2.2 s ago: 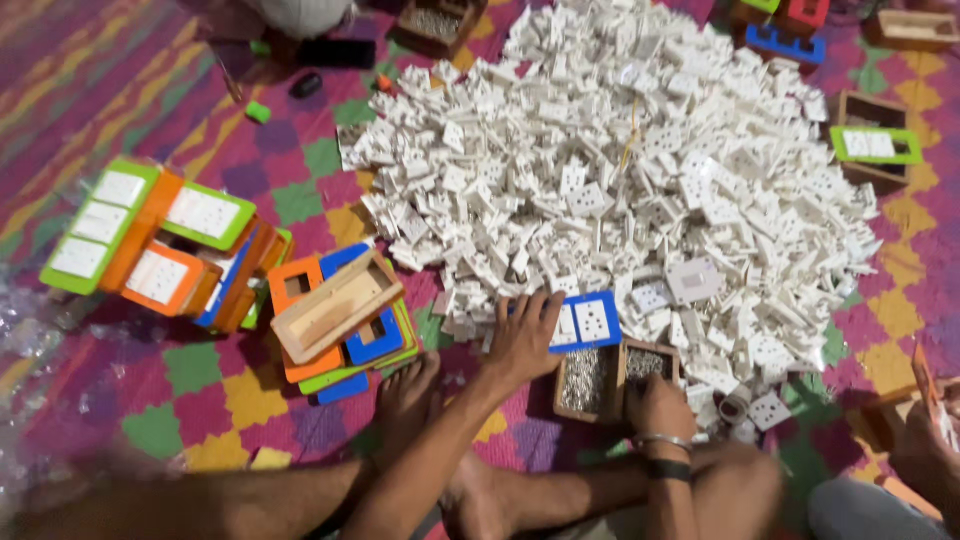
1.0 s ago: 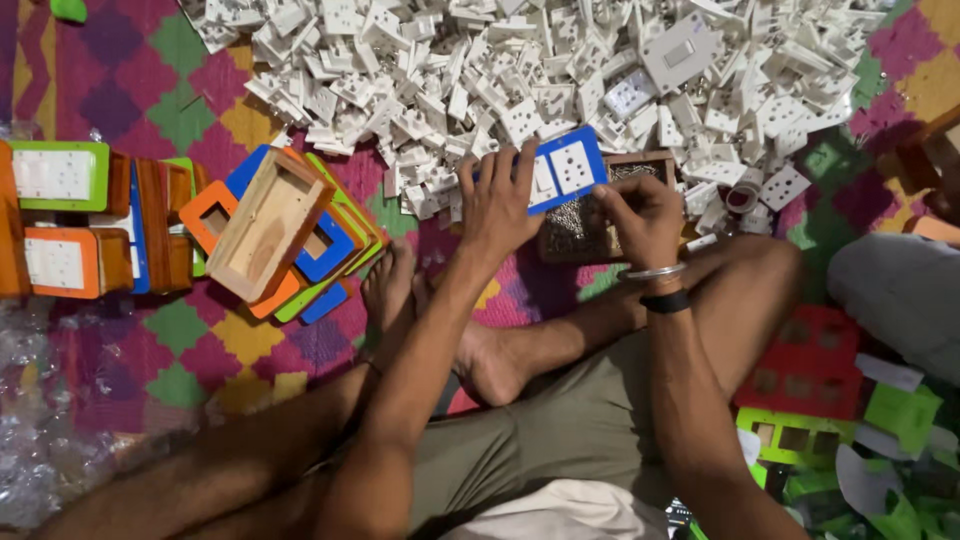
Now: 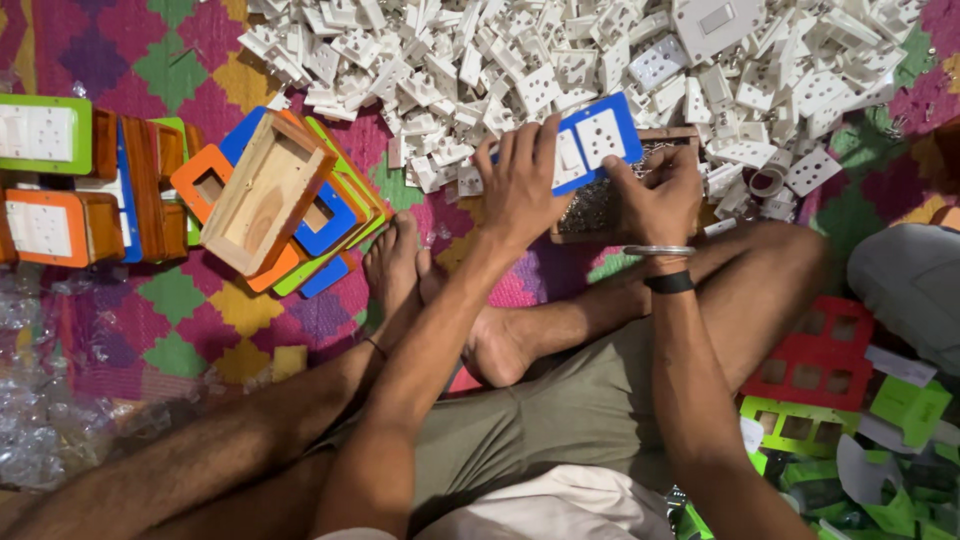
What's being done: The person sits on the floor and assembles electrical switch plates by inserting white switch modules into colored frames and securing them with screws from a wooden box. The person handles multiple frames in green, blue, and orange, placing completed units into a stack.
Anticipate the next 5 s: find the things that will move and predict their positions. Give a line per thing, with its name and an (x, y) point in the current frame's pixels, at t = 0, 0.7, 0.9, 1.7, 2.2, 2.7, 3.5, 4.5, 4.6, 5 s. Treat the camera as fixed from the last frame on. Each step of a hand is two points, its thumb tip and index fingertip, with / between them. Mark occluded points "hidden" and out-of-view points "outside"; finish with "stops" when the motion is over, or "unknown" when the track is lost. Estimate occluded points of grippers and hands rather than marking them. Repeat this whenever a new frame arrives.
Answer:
blue switch plate with three white modules: (570, 150) (557, 149) (557, 156) (588, 178) (588, 176) (582, 176) (548, 140) (570, 162) (569, 161) (564, 154)
left hand: (575, 183)/(555, 114) (561, 187)/(543, 111) (559, 191)/(548, 117) (569, 211)/(582, 139) (579, 217)/(581, 136) (565, 228)/(613, 175) (533, 153)/(550, 107) (553, 173)/(568, 124) (554, 170)/(571, 126) (541, 153)/(580, 147)
right hand: (617, 160)/(653, 168) (654, 166)/(657, 156) (662, 157)/(646, 142) (623, 167)/(625, 161) (623, 158)/(655, 139) (639, 152)/(634, 138) (585, 201)/(577, 197) (615, 136)/(614, 140) (616, 134)/(615, 138) (601, 149)/(603, 133)

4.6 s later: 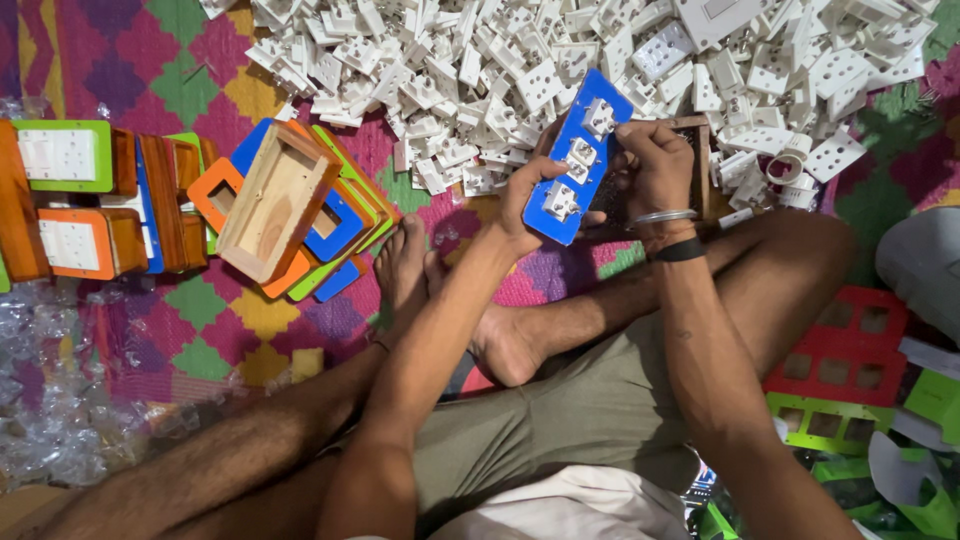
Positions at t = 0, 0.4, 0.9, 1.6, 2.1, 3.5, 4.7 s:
blue switch plate with three white modules: (578, 156) (572, 149) (553, 141) (544, 133) (583, 162) (578, 152) (570, 149)
left hand: (562, 165)/(578, 120) (548, 150)/(588, 141) (532, 146)/(549, 106) (527, 145)/(533, 88) (566, 169)/(583, 120) (554, 148)/(591, 139) (558, 153)/(561, 103)
right hand: (625, 125)/(624, 130) (610, 142)/(612, 125) (600, 160)/(601, 150) (594, 166)/(600, 162) (638, 136)/(634, 139) (614, 147)/(614, 138) (570, 190)/(573, 187)

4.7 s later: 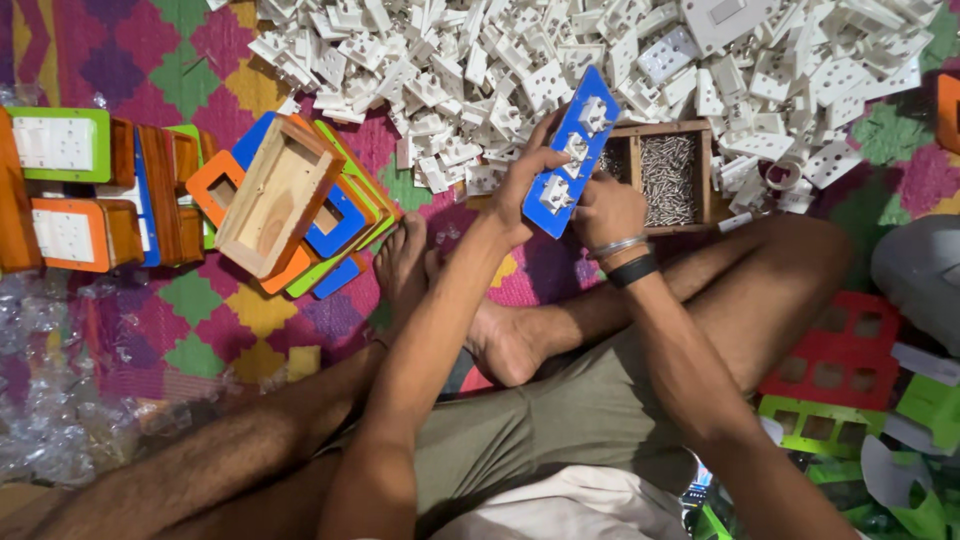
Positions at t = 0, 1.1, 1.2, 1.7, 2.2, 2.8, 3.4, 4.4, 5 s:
blue switch plate with three white modules: (571, 152) (596, 179) (597, 178) (596, 177) (608, 182) (551, 137) (276, 181) (32, 205) (32, 205)
wooden switch box: (279, 197) (279, 197) (279, 197) (279, 197) (279, 197) (279, 197) (316, 194) (84, 202) (84, 202)
blue three-slot frame: (330, 218) (330, 218) (330, 218) (330, 218) (330, 218) (330, 218) (330, 218) (330, 218) (298, 182)
left hand: (561, 155)/(564, 106) (591, 194)/(608, 134) (592, 194)/(608, 134) (596, 194)/(612, 134) (606, 201)/(625, 144) (553, 194)/(553, 115) (326, 216)/(295, 155) (295, 212)/(249, 142) (347, 249)/(371, 187)
right hand: (570, 193)/(574, 190) (635, 144)/(634, 139) (635, 145)/(637, 139) (632, 148)/(643, 146) (647, 140)/(671, 136) (713, 108)/(698, 124) (676, 117)/(669, 123) (629, 128)/(633, 132) (441, 256)/(444, 232)

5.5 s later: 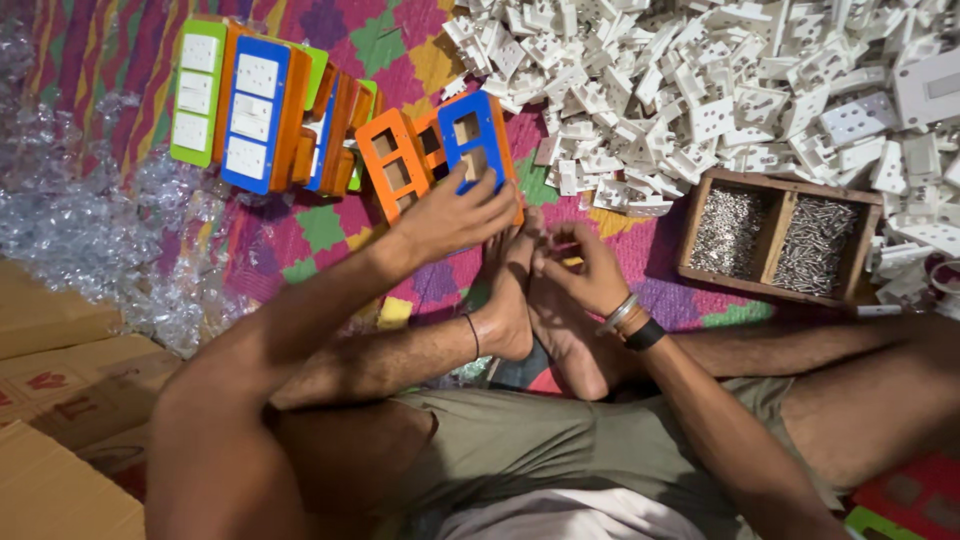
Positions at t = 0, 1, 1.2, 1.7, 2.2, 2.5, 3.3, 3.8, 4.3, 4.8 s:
blue three-slot frame: (475, 153) (534, 255) (518, 218) (484, 241) (619, 182) (749, 184) (642, 83) (787, 112) (803, 165) (744, 128)
wooden switch box: (506, 153) (582, 216) (557, 180) (475, 162) (478, 174) stops
white socket module: hidden hidden hidden hidden hidden hidden hidden (774, 160) (731, 185) (674, 156)
left hand: (486, 219)/(511, 196) (569, 293)/(605, 277) (567, 285)/(591, 263) (529, 286)/(556, 258) (652, 249)/(697, 160) (663, 127)/(649, 102) (560, 73)/(604, 49) (676, 104)/(730, 88) (712, 159)/(757, 138) (676, 139)/(687, 104)
right hand: (540, 263)/(548, 235) (629, 235)/(592, 232) (619, 203)/(581, 208) (519, 182)/(526, 165) (683, 209)/(680, 194) (813, 206)/(812, 188) outside (770, 192)/(796, 174) (738, 205)/(746, 203) (789, 260)/(813, 249)

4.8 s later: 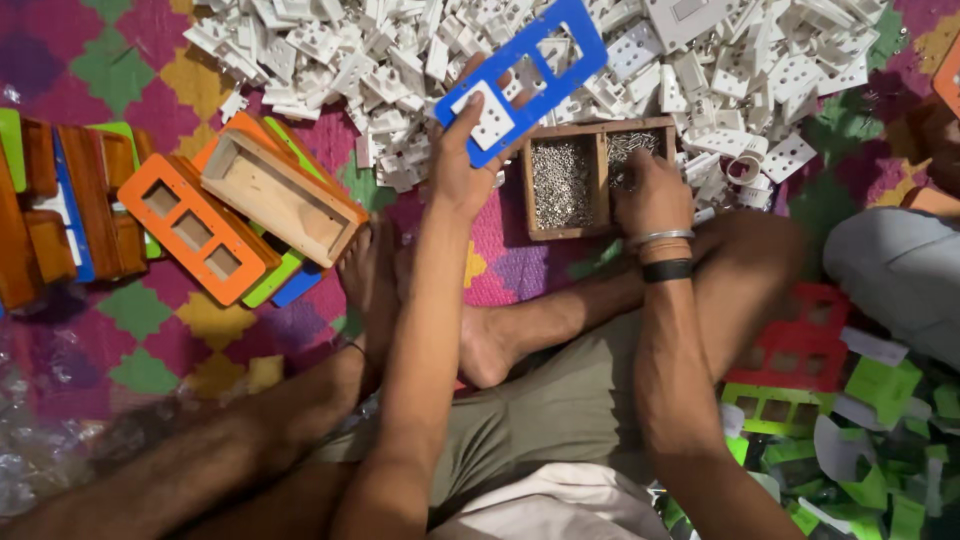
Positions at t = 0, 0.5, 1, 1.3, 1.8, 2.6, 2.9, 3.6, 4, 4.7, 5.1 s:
blue three-slot frame: (522, 78) (565, 104) (585, 118) (588, 119) (577, 111) (586, 129) (581, 134) (599, 141) (603, 147) (623, 119) (631, 121)
white socket module: (485, 116) (530, 130) (548, 141) (553, 142) (543, 135) (547, 146) (546, 151) (560, 154) (561, 169) (582, 137) (591, 150)
left hand: (478, 99)/(479, 59) (522, 106)/(535, 74) (543, 121)/(557, 91) (544, 122)/(561, 92) (537, 115)/(550, 87) (533, 114)/(563, 92) (533, 120)/(561, 101) (555, 133)/(583, 117) (565, 141)/(588, 123) (546, 118)/(543, 79) (562, 167)/(595, 136)
right hand: (619, 183)/(634, 167) (648, 156)/(655, 144) (569, 168)/(563, 161) (564, 167)/(561, 166) (621, 165)/(635, 162) (601, 156)/(596, 142) (601, 152)/(582, 146) (580, 154)/(575, 148) (575, 155)/(578, 157) (654, 114)/(652, 111) (672, 104)/(652, 113)

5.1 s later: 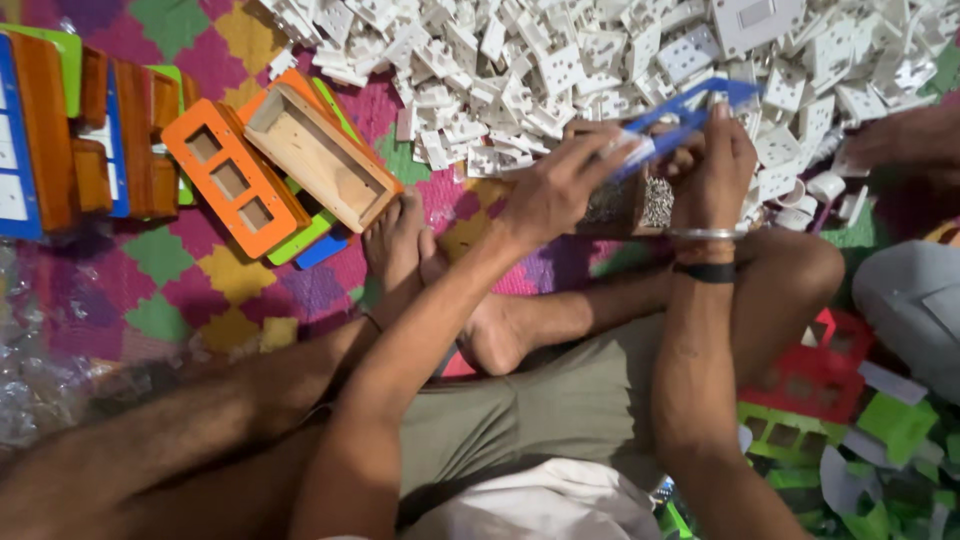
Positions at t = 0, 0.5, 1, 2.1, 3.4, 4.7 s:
blue three-slot frame: (675, 126) (611, 70) (618, 76) (600, 62) (607, 69) (558, 57)
white socket module: (630, 152) (572, 104) (580, 111) (572, 102) (578, 109) (536, 93)
left hand: (597, 166)/(637, 137) (560, 115)/(558, 103) (571, 126)/(567, 111) (567, 114)/(559, 95) (574, 120)/(568, 103) (532, 100)/(529, 81)
right hand: (719, 114)/(697, 121) (578, 181)/(573, 170) (613, 141)/(613, 142) (589, 134)/(602, 114) (584, 141)/(602, 111) (573, 177)/(566, 176)

